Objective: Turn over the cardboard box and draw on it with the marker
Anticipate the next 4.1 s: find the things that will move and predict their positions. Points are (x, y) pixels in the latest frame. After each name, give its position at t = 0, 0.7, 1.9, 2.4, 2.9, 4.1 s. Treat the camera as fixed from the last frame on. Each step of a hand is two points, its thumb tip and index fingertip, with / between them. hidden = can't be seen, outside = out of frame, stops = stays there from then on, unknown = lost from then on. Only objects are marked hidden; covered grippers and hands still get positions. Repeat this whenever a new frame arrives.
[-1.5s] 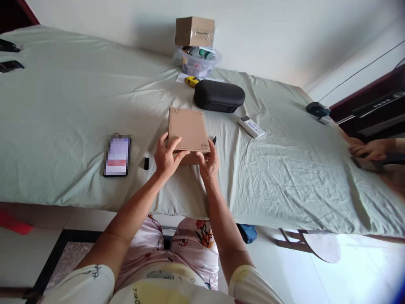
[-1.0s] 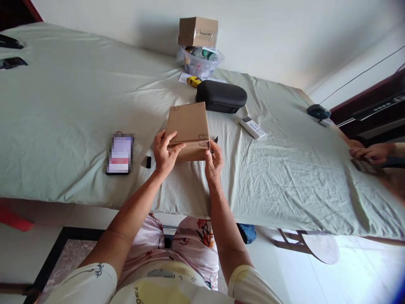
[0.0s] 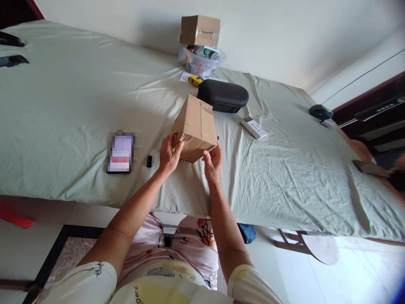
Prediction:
brown cardboard box with scribbles: (196, 128) (192, 128) (197, 129) (204, 137) (200, 141) (198, 135)
left hand: (181, 141)/(177, 133) (172, 135)/(175, 134) (200, 160)/(189, 138) (195, 164)/(189, 138) (184, 156)/(180, 125) (168, 140)/(165, 124)
right hand: (204, 150)/(211, 136) (187, 156)/(194, 146) (201, 156)/(199, 143) (219, 146)/(233, 138) (236, 145)/(229, 156) (232, 145)/(227, 145)

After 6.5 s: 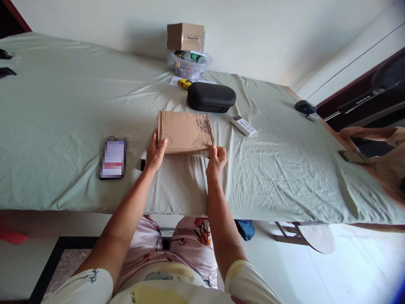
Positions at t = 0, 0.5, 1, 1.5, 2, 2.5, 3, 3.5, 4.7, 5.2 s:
left hand: (166, 139)/(163, 127) (167, 141)/(162, 131) (165, 151)/(159, 137) (169, 142)/(159, 136) (183, 149)/(154, 135) (166, 142)/(152, 130) (156, 139)/(155, 132) (159, 139)/(156, 137) (165, 148)/(159, 142) (178, 150)/(153, 131)

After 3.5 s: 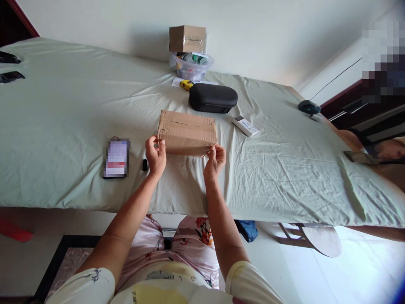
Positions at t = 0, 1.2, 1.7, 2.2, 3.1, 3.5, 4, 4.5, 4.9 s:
brown cardboard box with scribbles: (187, 133) (188, 132) (187, 132) (183, 131) (178, 126) (178, 127) (181, 119) (182, 132) (183, 133)
left hand: (161, 140)/(158, 138) (167, 149)/(161, 142) (180, 150)/(155, 132) (180, 150)/(151, 130) (178, 144)/(172, 142) (180, 148)/(173, 145) (175, 142)/(166, 131) (170, 142)/(163, 131) (160, 140)/(162, 133)
right hand: (213, 146)/(211, 147) (205, 155)/(205, 148) (193, 151)/(211, 140) (194, 150)/(210, 138) (179, 155)/(198, 139) (187, 148)/(204, 131) (197, 146)/(204, 141) (203, 146)/(200, 150) (204, 146)/(199, 149)

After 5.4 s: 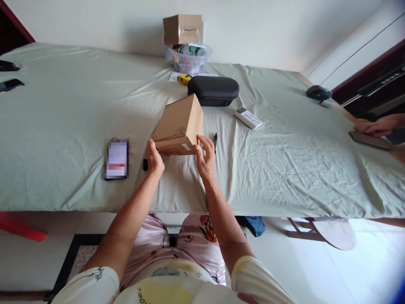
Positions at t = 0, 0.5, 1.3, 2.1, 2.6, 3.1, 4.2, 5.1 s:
brown cardboard box with scribbles: (179, 127) (194, 126) (182, 124) (182, 122) (185, 123) (185, 123) (183, 124) (182, 126)
left hand: (149, 138)/(155, 137) (170, 143)/(171, 140) (166, 139)/(167, 127) (158, 137)/(168, 134) (160, 137)/(170, 138) (164, 139)/(172, 142) (171, 153)/(165, 142) (181, 141)/(174, 135)
right hand: (196, 145)/(196, 137) (217, 142)/(212, 136) (191, 148)/(192, 139) (199, 147)/(200, 140) (196, 148)/(206, 131) (185, 152)/(203, 130) (194, 150)/(199, 135) (188, 147)/(197, 134)

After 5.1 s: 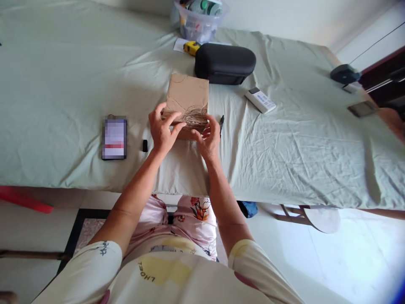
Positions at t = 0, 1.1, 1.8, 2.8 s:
black marker pen: (221, 125) (221, 126) (225, 123) (213, 138)
right hand: (192, 129)/(203, 114) (217, 127)/(217, 123) (221, 123)/(223, 118) (208, 132)/(204, 134)

